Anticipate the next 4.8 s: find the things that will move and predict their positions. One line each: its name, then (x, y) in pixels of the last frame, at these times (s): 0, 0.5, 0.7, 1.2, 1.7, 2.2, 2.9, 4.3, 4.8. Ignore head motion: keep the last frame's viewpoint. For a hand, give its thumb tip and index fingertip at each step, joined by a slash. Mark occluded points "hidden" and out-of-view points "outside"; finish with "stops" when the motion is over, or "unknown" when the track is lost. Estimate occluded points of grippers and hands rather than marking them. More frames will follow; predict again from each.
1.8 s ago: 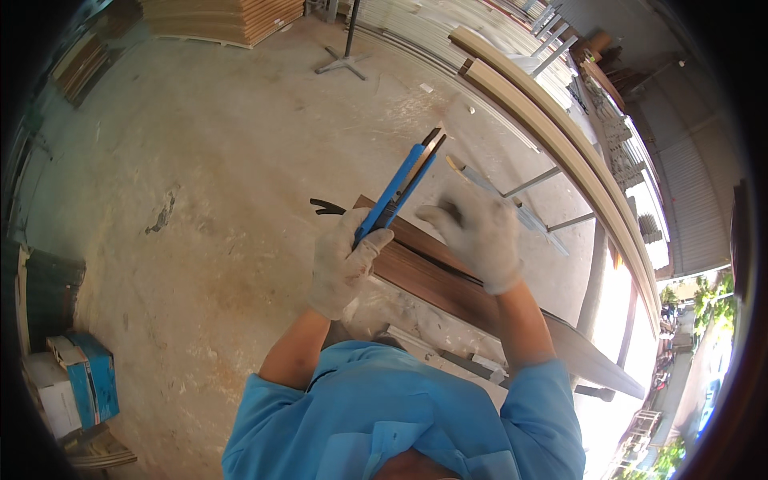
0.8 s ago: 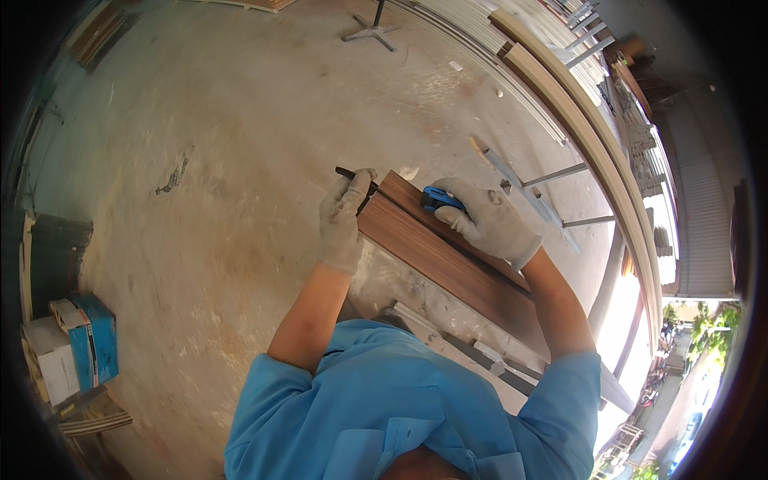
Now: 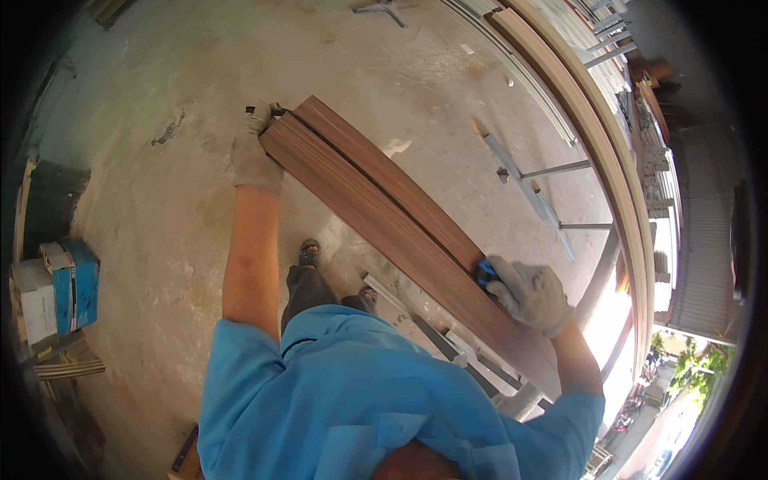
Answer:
blue utility knife: (487, 275) (313, 109) (384, 175) (600, 344) (572, 432) (589, 417) (539, 287) (604, 394) (593, 356)
black rubber seal strip: (402, 210) (391, 195) (434, 244) (517, 324) (571, 343) (577, 370) (548, 349) (589, 398) (571, 380)
left hand: (262, 103)/(272, 106) (266, 110)/(279, 110) (240, 110)/(259, 103) (506, 214)/(515, 192) (557, 332)/(556, 322) (565, 354)/(567, 347) (564, 363)/(566, 358) (576, 386)/(576, 379) (581, 383)/(579, 380)
right hand: (488, 283)/(490, 258) (318, 118)/(324, 102) (403, 194)/(397, 168) (590, 354)/(601, 338) (569, 436)/(576, 424) (587, 422)/(593, 410) (542, 299)/(544, 274) (596, 401)/(596, 399) (594, 363)/(595, 347)

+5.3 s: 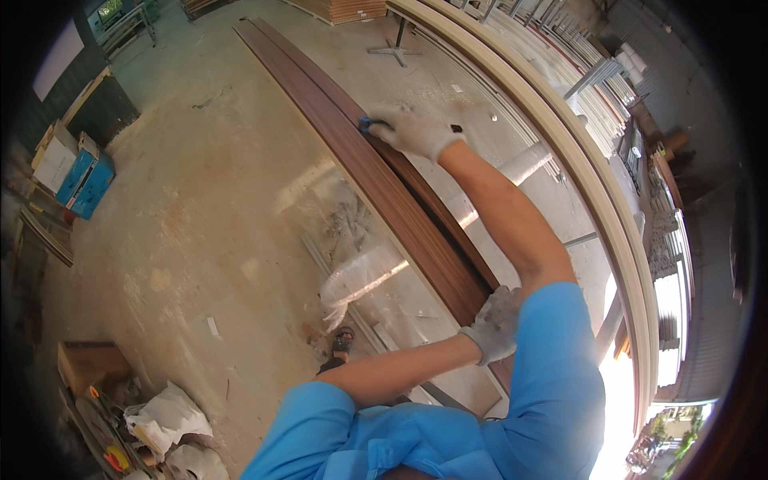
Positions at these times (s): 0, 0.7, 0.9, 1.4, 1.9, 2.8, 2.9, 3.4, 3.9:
blue utility knife: (370, 125) (571, 354) (602, 402) (606, 382) (466, 223) (542, 305) (515, 271) (445, 208) (447, 218)
black rubber seal strip: (466, 262) (537, 335) (559, 374) (533, 371) (516, 350) (532, 378) (531, 359) (515, 327) (521, 326)
left hand: (518, 332)/(516, 323) (515, 312)/(508, 305) (531, 349)/(525, 341) (552, 400)/(554, 396) (559, 406)/(565, 387) (561, 397)/(564, 392) (563, 392)/(566, 386) (570, 408)/(580, 388) (578, 408)/(582, 395)
right hand: (376, 132)/(381, 125) (561, 375)/(557, 350) (585, 413)/(586, 406) (594, 392)/(598, 376) (468, 235)/(465, 213) (543, 315)/(537, 294) (518, 282)/(511, 259) (448, 217)/(445, 199) (452, 228)/(450, 211)

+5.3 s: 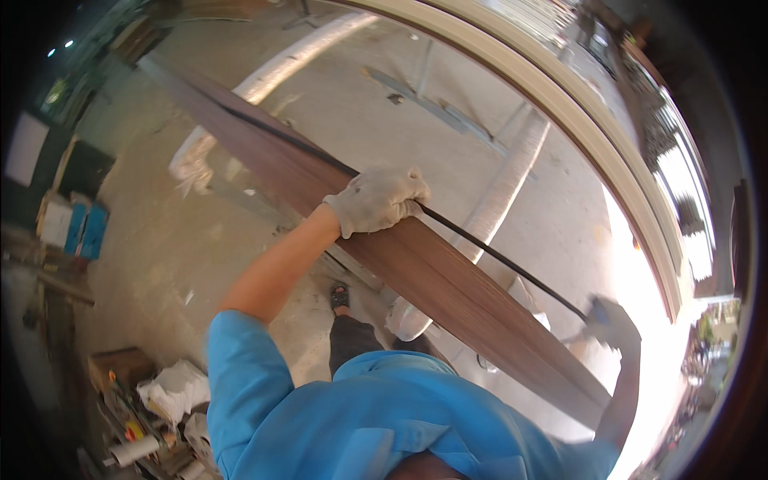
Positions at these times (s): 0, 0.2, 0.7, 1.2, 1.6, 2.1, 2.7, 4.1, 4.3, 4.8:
blue utility knife: (599, 314) (610, 362) (605, 312) (276, 86) (230, 95) (354, 181) (536, 279) (340, 168) (389, 200) (539, 328)
black rubber seal strip: (492, 253) (505, 295) (497, 277) (376, 200) (375, 191) (389, 217) (478, 263) (489, 284) (495, 290) (503, 316)
left hand: (420, 214)/(422, 203) (430, 249)/(431, 238) (436, 236)/(429, 234) (452, 259)/(449, 248) (468, 261)/(466, 235) (446, 259)/(440, 257) (447, 246)/(433, 238) (571, 356)/(575, 340) (565, 356)/(568, 351) (562, 359)/(557, 358)
right hand: (582, 332)/(586, 319) (595, 372)/(600, 364) (591, 318)/(592, 311) (275, 94)/(283, 84) (230, 99)/(234, 90) (362, 187)/(351, 175) (530, 305)/(525, 288) (343, 175)/(334, 162) (391, 210)/(378, 192) (542, 333)/(528, 312)

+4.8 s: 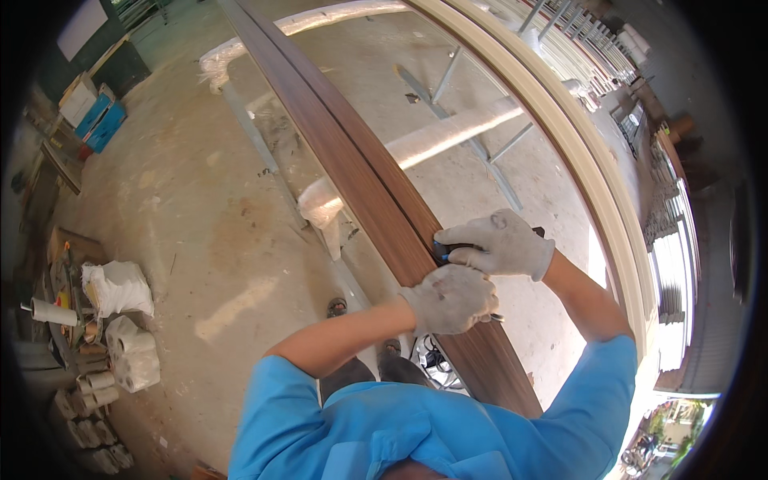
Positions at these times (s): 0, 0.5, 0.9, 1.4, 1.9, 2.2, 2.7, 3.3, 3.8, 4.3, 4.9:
blue utility knife: (451, 251) (561, 363) (572, 415) (531, 280) (442, 236) (498, 340) (560, 405) (577, 461) (561, 464) (554, 472) (549, 478)
black rubber seal strip: (416, 234) (513, 332) (542, 400) (486, 340) (485, 334) (495, 362) (534, 403) (548, 446) (545, 452) (538, 451) (543, 461)
left hand: (480, 316)/(474, 314) (472, 294)/(471, 291) (526, 389)/(528, 384) (527, 397)/(527, 391) (528, 398)/(527, 391) (526, 403)/(525, 396) (529, 398)/(528, 395) (540, 441)/(540, 435) (550, 461)/(556, 456) outside (539, 472)/(545, 464)
right hand: (454, 255)/(441, 229) (548, 384)/(546, 365) (558, 429)/(559, 421) (528, 291)/(525, 272) (439, 247)/(442, 230) (498, 349)/(497, 335) (548, 422)/(541, 400) (564, 466)/(570, 459) (550, 465)/(555, 463) (550, 472)/(557, 468) (545, 477)/(553, 476)

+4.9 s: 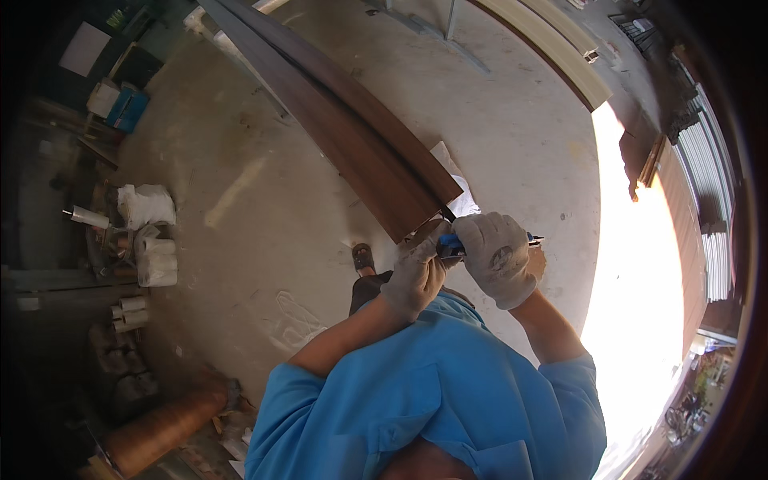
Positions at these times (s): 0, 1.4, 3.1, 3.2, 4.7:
blue utility knife: (462, 245) (449, 212) (322, 36) (314, 32) (474, 192)
black rubber seal strip: (414, 178) (393, 165) (379, 130) (379, 131) (385, 169)
left hand: (435, 224)/(449, 217) (455, 245)/(453, 241) (444, 244)/(454, 231) (445, 246)/(455, 232) (437, 224)/(444, 214)
right hand: (457, 246)/(458, 227) (431, 227)/(443, 210) (321, 39)/(326, 33) (312, 36)/(318, 30) (445, 209)/(442, 188)

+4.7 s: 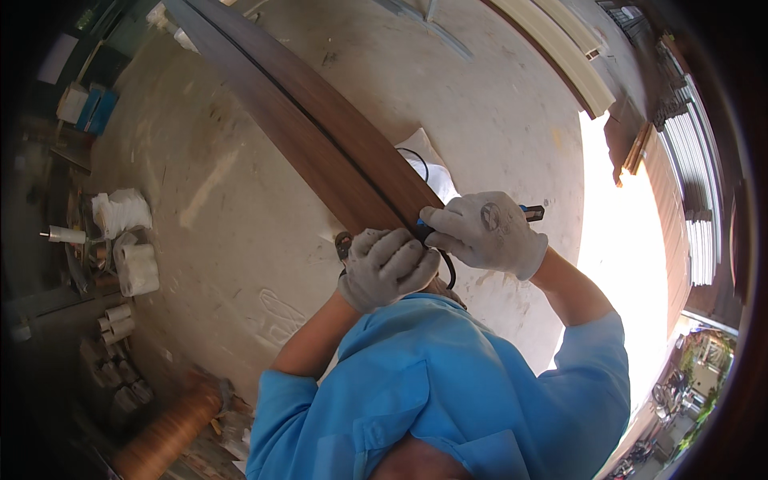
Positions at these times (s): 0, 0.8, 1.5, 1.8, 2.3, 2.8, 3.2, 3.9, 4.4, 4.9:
blue utility knife: (468, 221) (442, 269) (491, 317) (474, 323) (472, 312) (456, 280) (501, 286) (615, 292) (691, 294) (526, 251)
black rubber seal strip: (366, 180) (321, 135) (348, 132) (348, 132) (348, 132) (371, 168) (385, 191) stops
tangled bundle of black rubber cord: (386, 223) (386, 223) (386, 223) (386, 223) (386, 223) (390, 221) (395, 240) (506, 229) (478, 227) (420, 211)
left hand: (426, 256)/(436, 250) (389, 280)/(421, 236) (453, 353)/(466, 306) (450, 327)/(444, 312) (428, 267)/(423, 249) (423, 292)/(420, 297) (460, 344)/(461, 341) (535, 295)/(538, 264) (498, 283)/(498, 277) (489, 257)/(490, 259)
right hand: (436, 239)/(432, 216) (423, 276)/(431, 259) (548, 323)/(550, 296) (490, 341)/(492, 312) (480, 334)/(482, 312) (465, 294)/(473, 284) (502, 304)/(505, 301) (585, 293)/(574, 282) (676, 285)/(664, 273) (507, 272)/(508, 265)

